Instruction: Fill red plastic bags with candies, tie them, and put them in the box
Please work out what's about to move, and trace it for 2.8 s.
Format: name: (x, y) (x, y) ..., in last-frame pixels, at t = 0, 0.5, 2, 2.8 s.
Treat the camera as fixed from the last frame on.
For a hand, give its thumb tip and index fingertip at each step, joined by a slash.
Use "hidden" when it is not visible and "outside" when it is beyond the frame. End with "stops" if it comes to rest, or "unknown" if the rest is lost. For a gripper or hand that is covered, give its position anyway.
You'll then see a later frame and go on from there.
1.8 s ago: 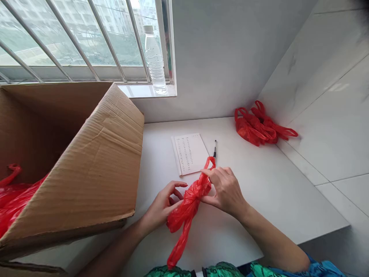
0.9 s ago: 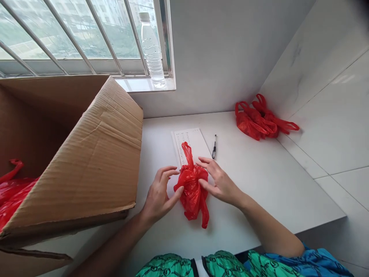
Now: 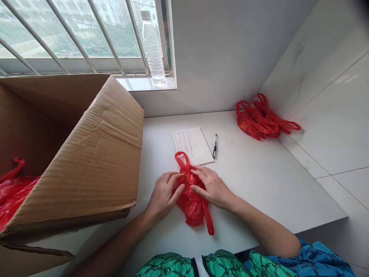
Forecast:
small knotted red plastic bag: (192, 196) (194, 194) (192, 182) (190, 186)
left hand: (183, 186)/(185, 175) (185, 177)/(181, 174) (185, 181)/(191, 169) (188, 184)/(189, 170)
right hand: (191, 188)/(190, 171) (198, 180)/(196, 176) (190, 198)/(189, 169) (192, 206)/(189, 170)

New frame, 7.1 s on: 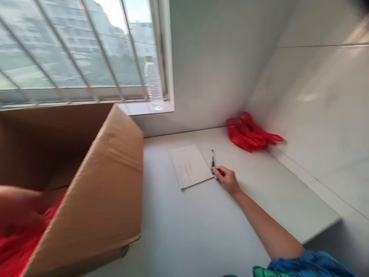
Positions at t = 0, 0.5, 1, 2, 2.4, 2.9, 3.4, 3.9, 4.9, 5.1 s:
red plastic bag of candies: (239, 135) (235, 132) (232, 142) (198, 187) (194, 189) (195, 188) (193, 189) (194, 188) (199, 185) (192, 195)
right hand: (215, 170)/(212, 171) (238, 144)/(241, 135) (245, 142)/(243, 142) (213, 173)/(206, 175) (210, 183)/(198, 180) (208, 190)/(201, 179) (206, 200)/(199, 182) (206, 187)/(201, 181) (212, 188)/(209, 180) (212, 198)/(203, 188)

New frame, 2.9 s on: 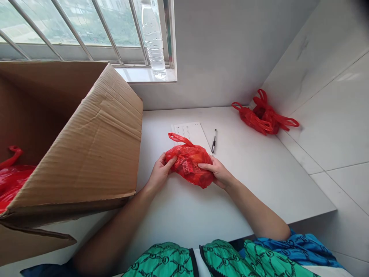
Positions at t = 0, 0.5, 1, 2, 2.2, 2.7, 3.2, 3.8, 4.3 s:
red plastic bag of candies: (190, 164) (188, 164) (189, 163) (194, 161) (186, 169) (191, 171) (190, 163) (192, 166) (196, 171)
left hand: (177, 156)/(177, 152) (187, 167)/(165, 148) (186, 170)/(168, 146) (169, 157)/(168, 148) (157, 157)/(162, 147) (189, 174)/(192, 172) (171, 156)/(173, 154) (179, 157)/(181, 158) (181, 159)/(184, 158)
right hand: (199, 164)/(194, 154) (196, 173)/(191, 157) (198, 162)/(194, 156) (204, 164)/(201, 156) (203, 173)/(195, 162) (196, 182)/(199, 173) (217, 160)/(216, 162) (211, 158)/(210, 162) (212, 156)/(211, 158)

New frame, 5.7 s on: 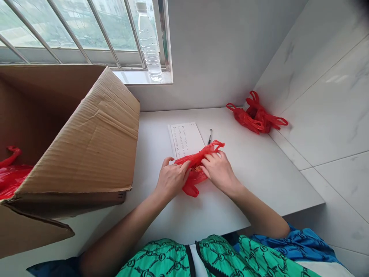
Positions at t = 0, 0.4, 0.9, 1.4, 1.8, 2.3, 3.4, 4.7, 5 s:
red plastic bag of candies: (194, 169) (199, 164) (196, 165) (199, 163) stops
yellow and white candy packet: hidden (203, 169) (201, 168) (192, 158) (188, 164) (187, 167) (186, 168) (190, 161) (193, 160)
left hand: (188, 169)/(190, 167) (189, 177)/(188, 158) (186, 172)/(190, 162) (190, 171)/(189, 166) (183, 166)/(183, 172) (178, 163)/(177, 172) (181, 163)/(180, 170) (180, 167)/(183, 168) (180, 165)/(182, 166)
right hand: (201, 167)/(202, 166) (211, 167)/(207, 154) (208, 168)/(204, 167) (199, 156)/(203, 157) (196, 160)/(194, 152) (192, 163)/(191, 168) (191, 162)/(192, 169) (190, 166)/(188, 153) (191, 164)/(188, 159)

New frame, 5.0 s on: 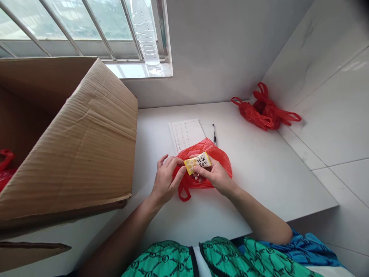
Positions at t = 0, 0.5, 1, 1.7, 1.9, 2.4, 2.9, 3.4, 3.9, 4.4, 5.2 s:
red plastic bag of candies: (205, 163) (205, 163) (205, 163) (199, 165) (199, 169) (205, 164) (197, 173) (196, 168) (198, 175) (195, 168) (192, 169)
yellow and white candy packet: (197, 162) (191, 162) (194, 166) (199, 173) (199, 173) hidden hidden hidden hidden hidden hidden
left hand: (183, 168)/(185, 169) (181, 165)/(181, 170) (182, 167)/(185, 172) (175, 182)/(189, 178) (175, 190)/(187, 188) (155, 131)/(160, 129) (202, 138)/(201, 146) (190, 130)/(191, 131) (202, 149)/(206, 145) (167, 155)/(166, 152) (190, 170)/(191, 154)
right hand: (195, 167)/(191, 161) (196, 166)/(192, 163) (198, 164)/(192, 162) (214, 162)/(212, 151) (219, 164)/(218, 161) (270, 108)/(266, 110) (205, 125)/(195, 127) (195, 148)/(196, 149) (210, 149)/(206, 152) (234, 175)/(240, 178) (192, 171)/(188, 152)

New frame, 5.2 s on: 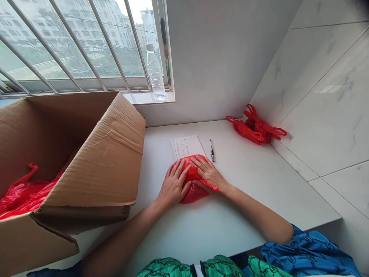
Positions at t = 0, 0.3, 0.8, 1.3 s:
left hand: (190, 181)/(191, 167) (190, 183)/(190, 169) (183, 176)/(184, 176) (185, 184)/(183, 167)
right hand: (192, 182)/(189, 164) (191, 183)/(188, 167) (199, 177)/(193, 162) (194, 185)/(191, 165)

